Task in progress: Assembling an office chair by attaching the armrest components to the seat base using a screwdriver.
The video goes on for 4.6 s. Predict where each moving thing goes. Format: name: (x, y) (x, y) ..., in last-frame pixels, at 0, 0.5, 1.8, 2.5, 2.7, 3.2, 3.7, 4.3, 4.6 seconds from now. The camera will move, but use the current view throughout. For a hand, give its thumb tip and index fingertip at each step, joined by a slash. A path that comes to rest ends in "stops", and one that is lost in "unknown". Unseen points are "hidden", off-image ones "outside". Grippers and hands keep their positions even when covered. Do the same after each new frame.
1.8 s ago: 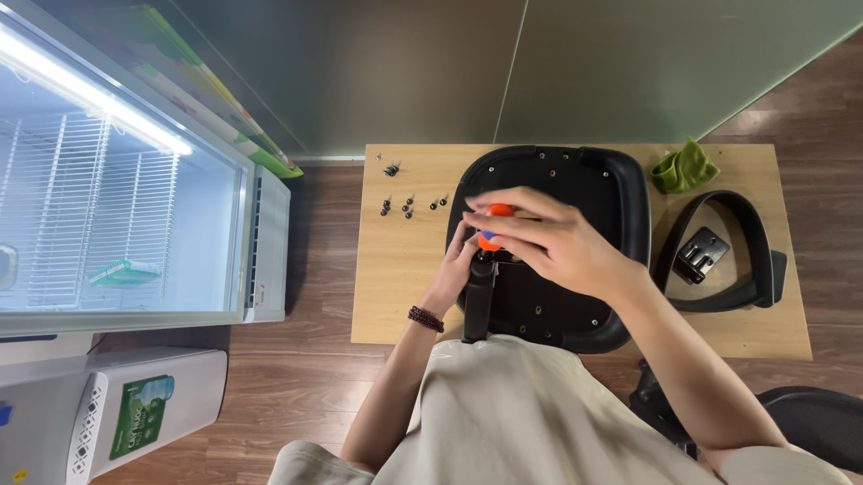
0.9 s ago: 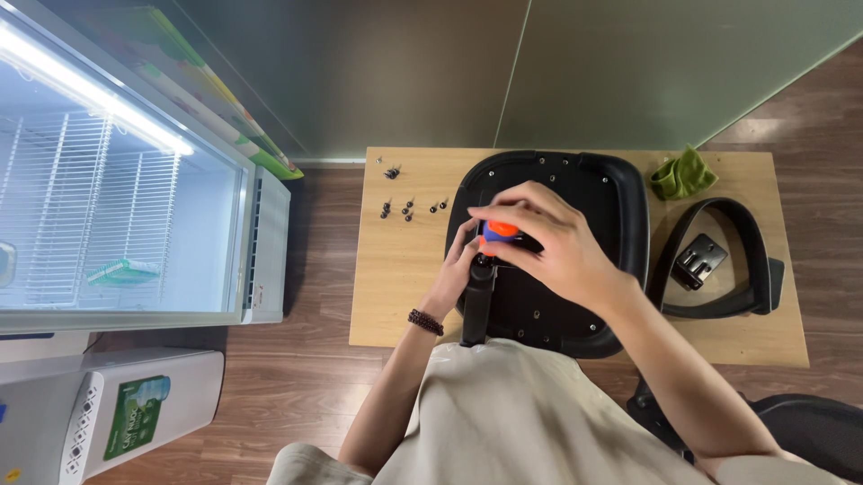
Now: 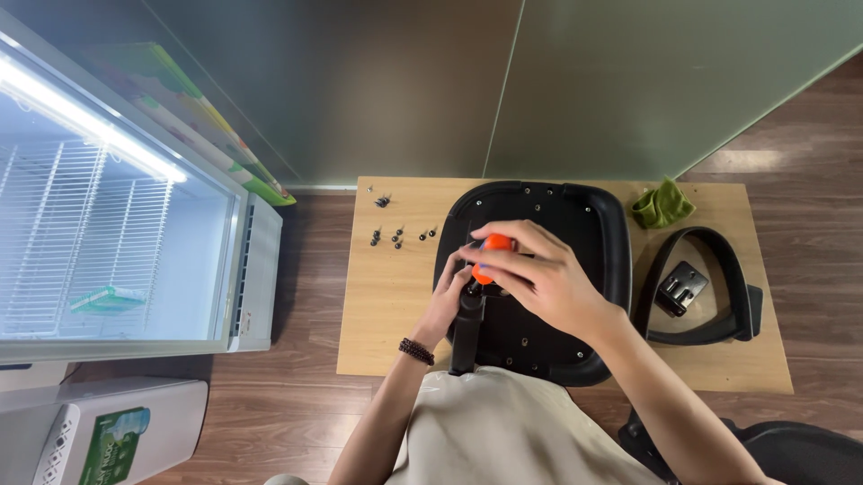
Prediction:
right hand: (482, 279)/(463, 258) (481, 281)/(466, 241) (491, 278)/(482, 235) (495, 283)/(479, 267) (498, 269)/(493, 236) (486, 272)/(482, 226) (498, 278)/(492, 227) (494, 289)/(479, 254) (488, 281)/(480, 243)

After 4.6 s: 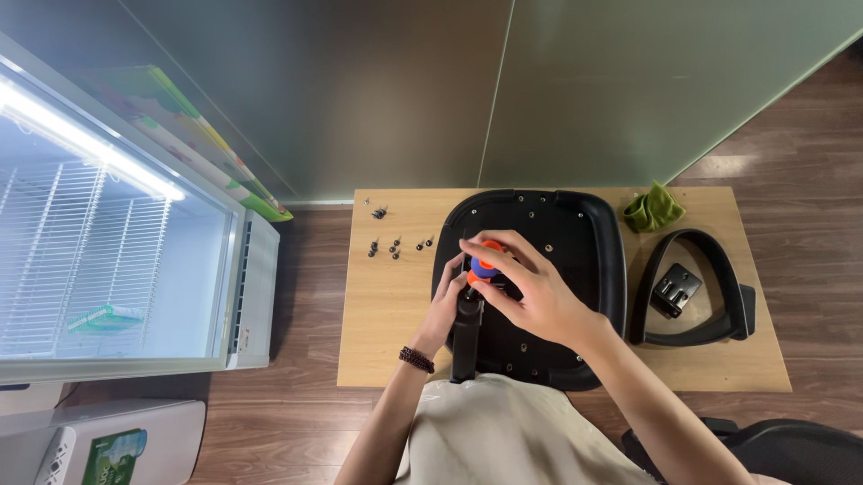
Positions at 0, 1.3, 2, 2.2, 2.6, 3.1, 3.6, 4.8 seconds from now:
right hand: (475, 285)/(464, 247) (488, 285)/(473, 253) (487, 282)/(472, 250) (484, 278)/(473, 242) (475, 275)/(463, 239) (479, 270)/(474, 228) (485, 275)/(474, 236) (463, 281)/(461, 250)

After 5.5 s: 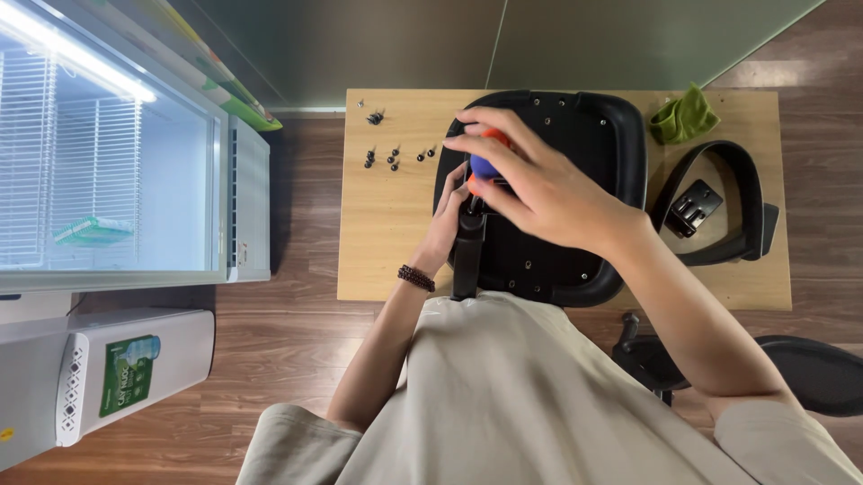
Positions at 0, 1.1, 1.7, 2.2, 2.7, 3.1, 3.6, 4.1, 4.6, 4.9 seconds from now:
right hand: (473, 188)/(456, 147) (481, 195)/(453, 165) (491, 194)/(470, 173) (486, 190)/(473, 155) (482, 191)/(466, 154) (481, 194)/(435, 152) (476, 187)/(453, 143) (480, 188)/(464, 145) (478, 190)/(476, 144) (475, 190)/(475, 141)

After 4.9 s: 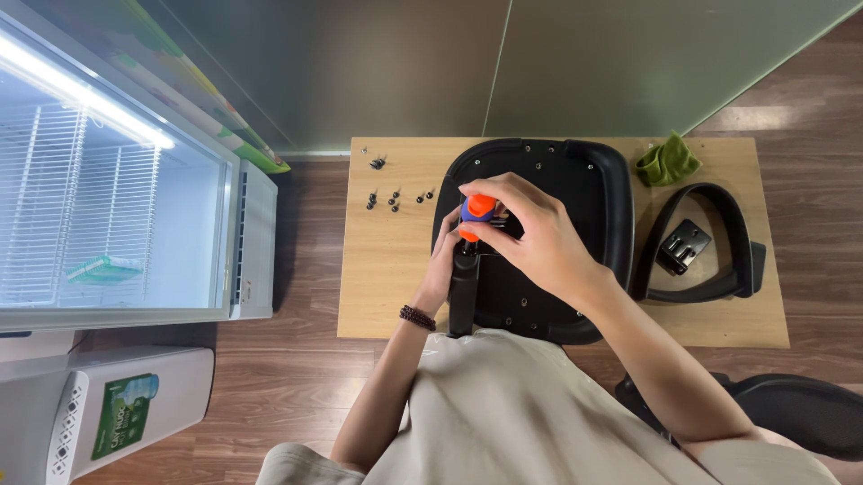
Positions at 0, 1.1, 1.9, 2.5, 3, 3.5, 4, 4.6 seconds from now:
orange and blue screwdriver: (475, 217) (658, 236) (657, 299) (655, 306) (669, 330) (664, 330) (651, 327) (649, 327)
black loop armrest with attached bracket: (464, 282) (468, 231) (438, 254) (457, 246) (500, 220) (527, 214) (391, 240) (302, 278)
left hand: (458, 230)/(467, 206) (482, 245)/(478, 204) (499, 261)/(482, 223) (525, 277)/(509, 233) (554, 272)/(557, 230) (571, 270)/(584, 231) (451, 274)/(449, 234) (362, 312)/(343, 263)
right hand: (467, 232)/(466, 188) (647, 201)/(655, 181) (634, 289)/(646, 282) (628, 295)/(641, 288) (662, 291)/(671, 302) (665, 295)/(667, 309) (659, 292)/(655, 301) (653, 290)/(650, 300)

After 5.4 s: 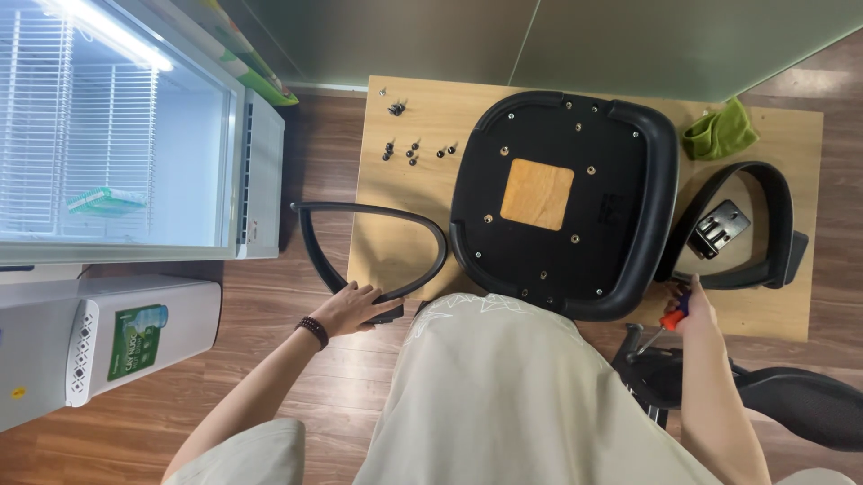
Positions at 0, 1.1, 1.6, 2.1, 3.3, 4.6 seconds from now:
orange and blue screwdriver: (676, 314) (670, 319) (676, 321) (693, 316) (603, 277) (723, 251)
black loop armrest with attached bracket: (369, 256) (379, 248) (383, 247) (379, 239) stops
black loop armrest: (735, 229) (735, 237) (742, 238) (753, 232) (548, 169) (518, 211)
left hand: (375, 331)/(405, 296) (373, 320)/(406, 291) (390, 312)/(407, 275) (398, 261)/(410, 229) (509, 84)/(575, 92) (513, 167)/(542, 198)
right hand: (693, 274)/(682, 286) (681, 279)/(675, 290) (698, 279)/(686, 292) (716, 281)/(709, 282) (561, 256)/(591, 256) (704, 262)/(728, 243)

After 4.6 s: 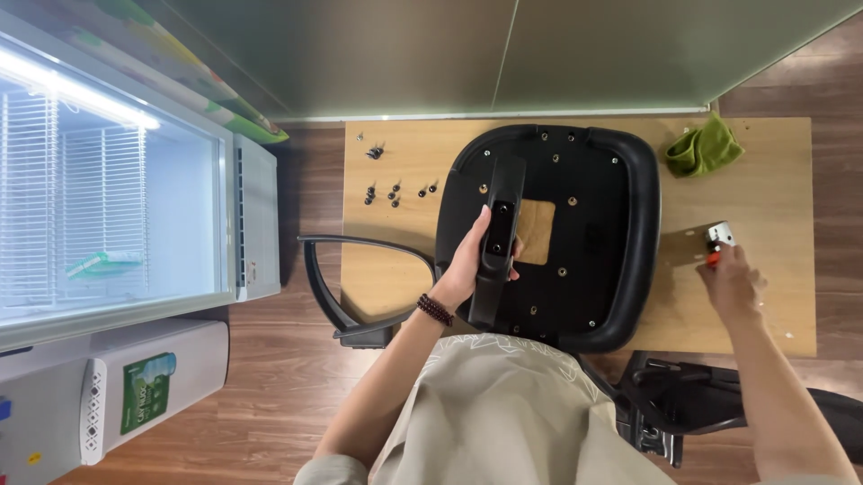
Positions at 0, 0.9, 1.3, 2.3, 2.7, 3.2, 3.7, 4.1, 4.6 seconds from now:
orange and blue screwdriver: (715, 261) (537, 192) (520, 183) (520, 169) (585, 260) (546, 269) (542, 306) (540, 309) hidden
black loop armrest: (498, 242) (474, 247) (477, 252) (462, 257) (483, 244) (489, 249) stops
glossy black metal bracket: (715, 240) (523, 237) (530, 229) (493, 218) (529, 230) (542, 233) (553, 244) stops
left hand: (484, 206)/(516, 233) (458, 201)/(492, 224) (480, 218)/(498, 209) (453, 219)/(475, 228) (487, 228)/(494, 213) (498, 237)/(501, 221) (501, 258)/(510, 242) (493, 239)/(495, 225) (428, 201)/(429, 180)
right hand: (697, 273)/(718, 252) (497, 209)/(504, 202) (484, 213)/(496, 190) (488, 187)/(503, 151) (554, 229)/(560, 232) (518, 253)/(523, 249) (517, 252)/(513, 267) (510, 256)/(514, 273) (505, 261)/(524, 288)

